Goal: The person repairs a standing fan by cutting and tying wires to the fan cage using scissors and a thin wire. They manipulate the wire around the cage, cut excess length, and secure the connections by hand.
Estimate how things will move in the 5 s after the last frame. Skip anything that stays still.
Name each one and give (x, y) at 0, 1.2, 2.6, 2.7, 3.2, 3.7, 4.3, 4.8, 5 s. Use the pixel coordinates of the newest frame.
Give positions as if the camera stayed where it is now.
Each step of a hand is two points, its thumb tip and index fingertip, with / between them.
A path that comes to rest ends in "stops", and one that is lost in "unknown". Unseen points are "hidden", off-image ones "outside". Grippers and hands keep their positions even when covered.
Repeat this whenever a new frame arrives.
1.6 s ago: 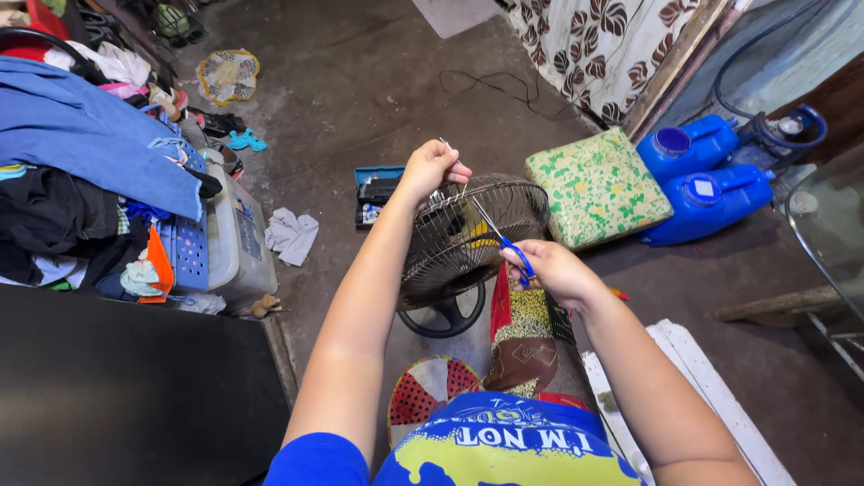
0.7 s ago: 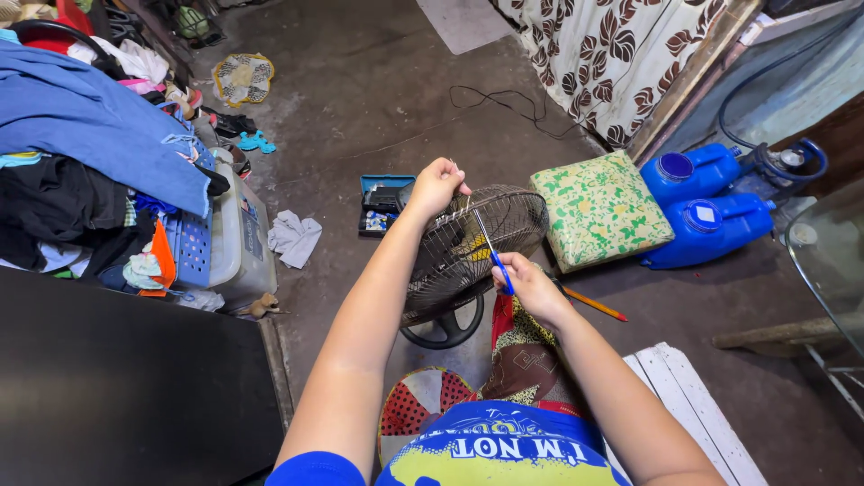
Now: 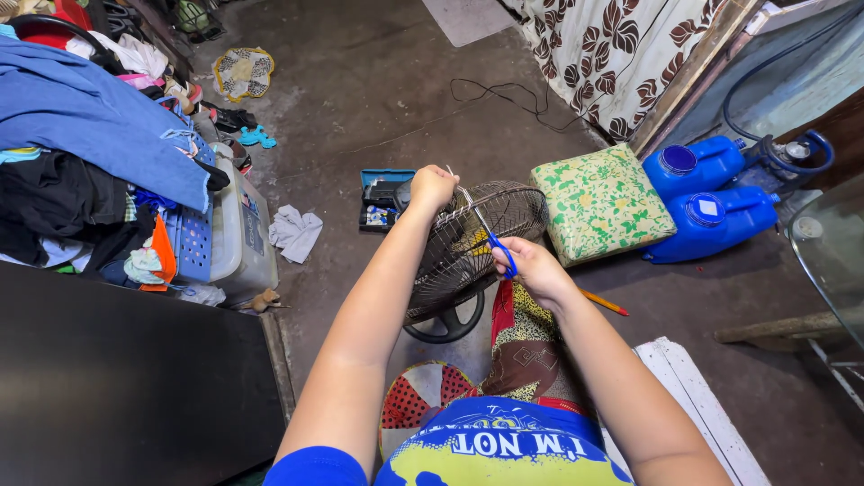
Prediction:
blue-handled scissors: (493, 240) (499, 247) (550, 210) (531, 235) (515, 251) (508, 249) (503, 252) (492, 247) (484, 242)
left hand: (457, 179)/(450, 183) (459, 165)/(452, 160) (477, 194)/(474, 194) (476, 191)/(474, 191) (458, 165)/(459, 172) (451, 164)/(451, 169) (454, 167)/(450, 176) (457, 172)/(454, 179) (452, 176)/(445, 182)
right hand: (496, 251)/(489, 250) (505, 260)/(498, 263) (558, 237)/(567, 218) (543, 251)/(538, 242) (519, 263)/(514, 270) (514, 263)/(506, 267) (509, 268)/(503, 272) (492, 268)/(502, 265) (483, 263)/(495, 258)

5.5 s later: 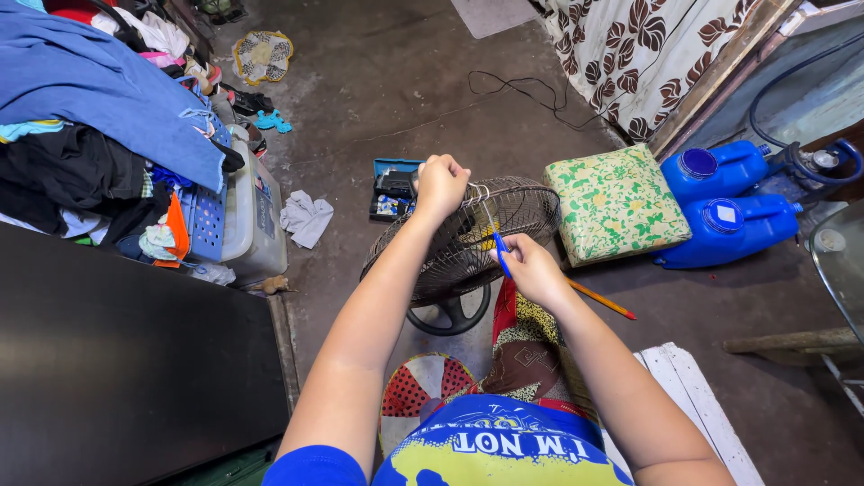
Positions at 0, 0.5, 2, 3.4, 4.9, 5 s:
blue-handled scissors: (497, 236) (496, 235) (497, 237) (528, 241) (509, 236) (509, 233)
left hand: (468, 172)/(458, 180) (467, 173)/(457, 181) (470, 175)/(462, 172) (488, 192)/(485, 192) (484, 187)/(478, 191) (483, 188)/(476, 192)
right hand: (492, 255)/(500, 249) (492, 246)/(493, 245) (495, 252)/(495, 250) (529, 252)/(527, 260) (509, 247)/(501, 245) (513, 247)/(505, 249)

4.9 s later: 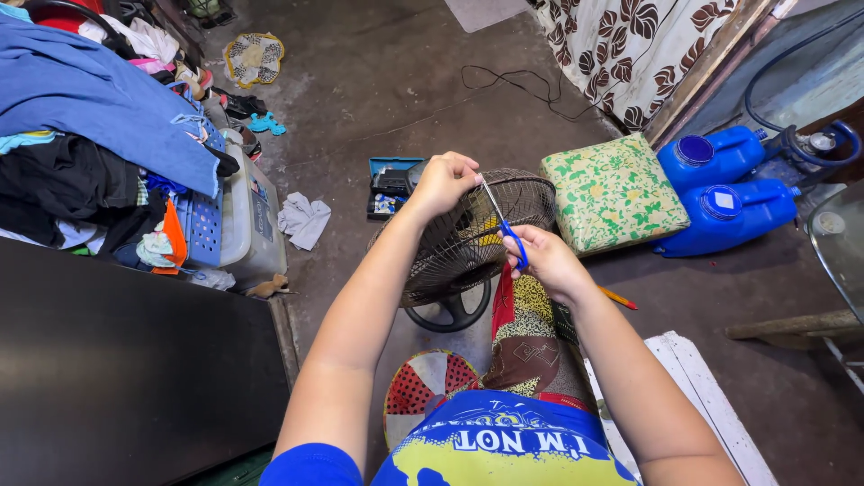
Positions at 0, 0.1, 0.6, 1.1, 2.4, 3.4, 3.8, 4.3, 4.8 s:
blue-handled scissors: (506, 228) (507, 225) (525, 236) (538, 184) (518, 203) (496, 236) stops
left hand: (480, 180)/(474, 184) (479, 181)/(472, 185) (475, 168)/(471, 172) (479, 176)/(477, 185) (469, 171)/(467, 148) (473, 176)/(471, 165) stops
right hand: (507, 239)/(499, 238) (511, 238)/(503, 241) (534, 253)/(527, 257) (536, 203)/(526, 192) (525, 222)/(518, 217) (491, 253)/(498, 248) (489, 255)/(497, 250) (492, 253)/(500, 240) (491, 254)/(500, 239)

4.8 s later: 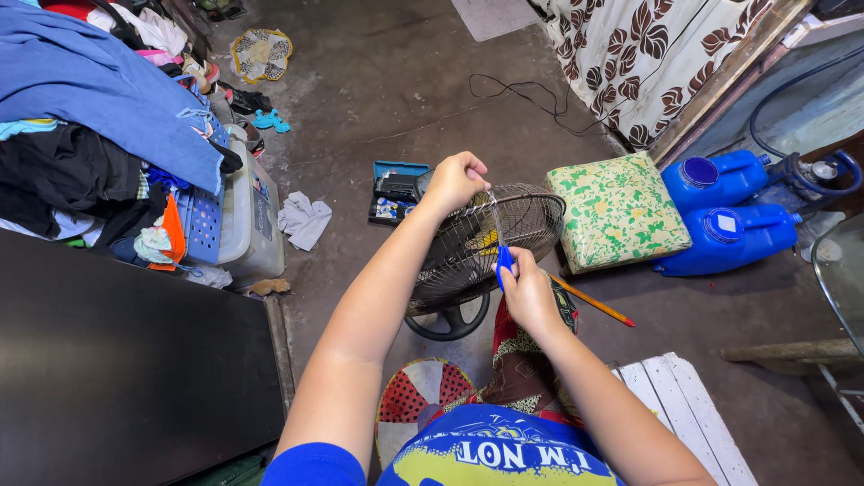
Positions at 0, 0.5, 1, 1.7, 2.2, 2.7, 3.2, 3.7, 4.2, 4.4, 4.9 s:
blue-handled scissors: (502, 247) (506, 253) (513, 256) (508, 252) (517, 255) (517, 255) (524, 256) (526, 251) (536, 248) (540, 246) (533, 244)
left hand: (487, 186)/(481, 173) (485, 193)/(488, 175) (487, 192)/(492, 172) (486, 192)/(502, 175) (488, 194)/(499, 169) (487, 199)/(490, 167) (487, 200)/(488, 170) (491, 216)/(487, 199) (485, 207)/(482, 208) (483, 206)/(477, 208) (479, 193)/(472, 194)
right hand: (500, 268)/(509, 253) (504, 275)/(506, 266) (513, 278)/(513, 272) (506, 266)/(500, 269) (520, 274)/(512, 266) (522, 276)/(513, 266) (529, 273)/(516, 266) (534, 265)/(518, 261) (553, 254)/(527, 266) (556, 253)/(531, 264) (544, 255)/(523, 260)

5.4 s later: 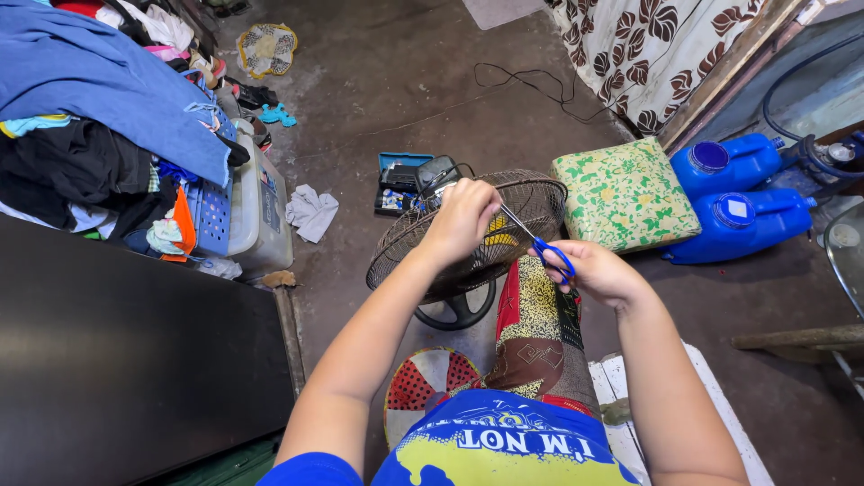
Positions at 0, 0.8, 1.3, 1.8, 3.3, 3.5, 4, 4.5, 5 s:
thin white wire: (498, 201) (485, 203) (479, 203) (476, 202) (490, 195) (494, 196) (488, 197) (491, 188) (499, 188)
left hand: (496, 205)/(494, 203) (482, 224)/(483, 217) (478, 220)/(476, 215) (477, 219)/(475, 213) (486, 194)/(486, 188) (487, 192)/(483, 185) (490, 189)/(481, 186) (486, 178)/(480, 177) (498, 189)/(497, 186)
right hand: (545, 254)/(530, 256) (555, 243)/(536, 250) (545, 233)/(527, 251) (531, 237)/(519, 247) (554, 253)/(549, 225) (553, 254)/(548, 230) (550, 255)/(545, 226) (547, 245)/(540, 225) (558, 249)/(542, 237)

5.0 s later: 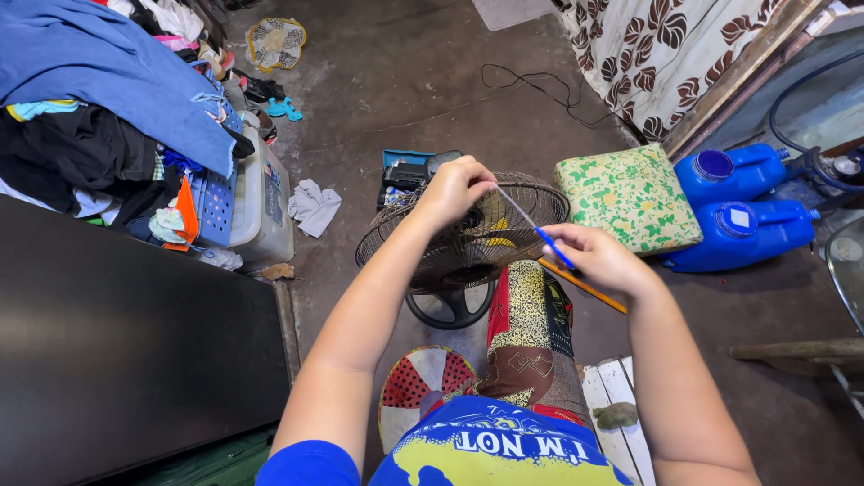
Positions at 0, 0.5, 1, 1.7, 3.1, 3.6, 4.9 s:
blue-handled scissors: (540, 232) (580, 244) (601, 373) hidden (560, 398) stops
thin white wire: (494, 186) hidden hidden hidden (504, 227) (499, 220) (492, 217)
standing fan with wire cage: (463, 235) (468, 241) (487, 241) (484, 254) (462, 253) (458, 252) (458, 259)
left hand: (494, 187)/(493, 184) (499, 184)/(496, 182) (507, 184)/(503, 180) (514, 193)/(509, 191) (494, 219)/(519, 214) (498, 215)/(491, 212) (492, 211)/(492, 216)
right hand: (552, 248)/(537, 237) (587, 266)/(579, 248) (585, 375)/(602, 375) (569, 325)/(572, 324) (508, 227)/(508, 222) (503, 230)/(505, 223) (498, 247)/(484, 230)

